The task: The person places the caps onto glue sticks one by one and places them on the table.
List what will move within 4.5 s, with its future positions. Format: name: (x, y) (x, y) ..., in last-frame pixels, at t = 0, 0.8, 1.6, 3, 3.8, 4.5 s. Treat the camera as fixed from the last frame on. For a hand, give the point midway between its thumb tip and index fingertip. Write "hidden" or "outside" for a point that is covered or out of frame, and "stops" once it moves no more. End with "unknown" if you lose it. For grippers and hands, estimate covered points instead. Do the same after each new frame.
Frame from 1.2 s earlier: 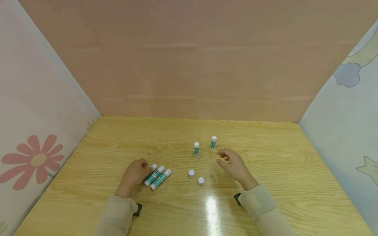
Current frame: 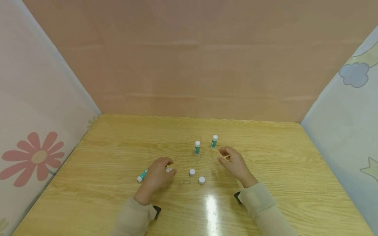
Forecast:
left hand: (177, 169) (189, 173) (193, 174) (198, 175) stops
right hand: (221, 156) (222, 155) (222, 152) (221, 151) (221, 145) (219, 143)

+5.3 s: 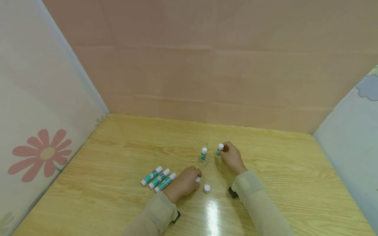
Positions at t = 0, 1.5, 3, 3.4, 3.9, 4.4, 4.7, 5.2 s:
green and white glue stick: (220, 150) (225, 155) (222, 166) (221, 168) (220, 171) (218, 173) (217, 175) (216, 176)
white glue stick cap: (198, 180) (196, 180) (195, 173) (196, 173) (197, 172) (199, 173) stops
left hand: (203, 183) (202, 184) (200, 176) (201, 176) (202, 175) (203, 175) stops
right hand: (223, 151) (228, 157) (224, 169) (222, 170) (222, 173) (219, 176) (218, 178) (216, 179)

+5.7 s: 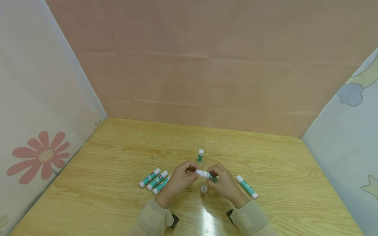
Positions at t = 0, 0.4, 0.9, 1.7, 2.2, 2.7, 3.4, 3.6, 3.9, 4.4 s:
green and white glue stick: (211, 177) (210, 178) (210, 178) (210, 180) (209, 180) (209, 181) (209, 182) (209, 183) stops
white glue stick cap: (200, 172) (200, 172) (201, 173) (201, 176) (202, 177) (202, 178) (202, 180) (202, 180) (203, 181) (205, 181)
left hand: (202, 174) (203, 174) (204, 176) (205, 179) (205, 180) (206, 181) stops
right hand: (210, 180) (209, 180) (210, 182) (211, 183) (210, 183) (208, 185) (207, 186) (208, 188) stops

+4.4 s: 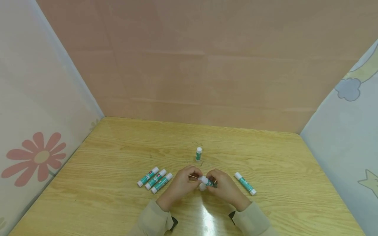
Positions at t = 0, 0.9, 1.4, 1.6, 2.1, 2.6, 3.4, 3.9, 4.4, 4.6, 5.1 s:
green and white glue stick: (210, 183) (217, 182) (222, 183) (224, 183) (226, 183) (228, 184) (229, 185) stops
white glue stick cap: (204, 180) (211, 177) (217, 178) (219, 179) (221, 178) (223, 180) stops
left hand: (206, 182) (202, 181) (201, 181) (200, 181) (200, 180) (201, 180) stops
right hand: (209, 187) (218, 185) (223, 186) (225, 186) (228, 187) (231, 188) (233, 189) (233, 190) (232, 186) stops

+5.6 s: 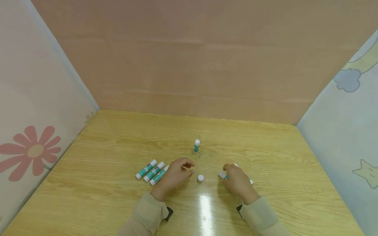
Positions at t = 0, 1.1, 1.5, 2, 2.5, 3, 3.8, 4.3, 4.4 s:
left hand: (197, 171) (196, 165) (196, 164) (195, 161) (194, 160) (195, 157) (195, 153) (196, 150) (197, 149)
right hand: (227, 178) (215, 179) (209, 179) (204, 180) (204, 181) (201, 182) (200, 185) stops

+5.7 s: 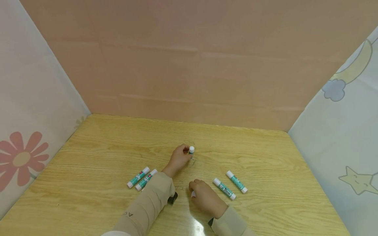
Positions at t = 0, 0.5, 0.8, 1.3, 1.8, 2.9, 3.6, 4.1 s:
green and white glue stick: (191, 153) (192, 153) (190, 153) (190, 155) (190, 157) (193, 165) (193, 169) (192, 172)
white glue stick cap: (193, 194) (194, 194) (195, 192) (197, 184) (200, 177) (205, 173) stops
left hand: (194, 154) (195, 155) (194, 155) (194, 157) (195, 159) (197, 168) (198, 172) (198, 176)
right hand: (195, 198) (195, 198) (197, 195) (198, 187) (201, 180) (207, 176) stops

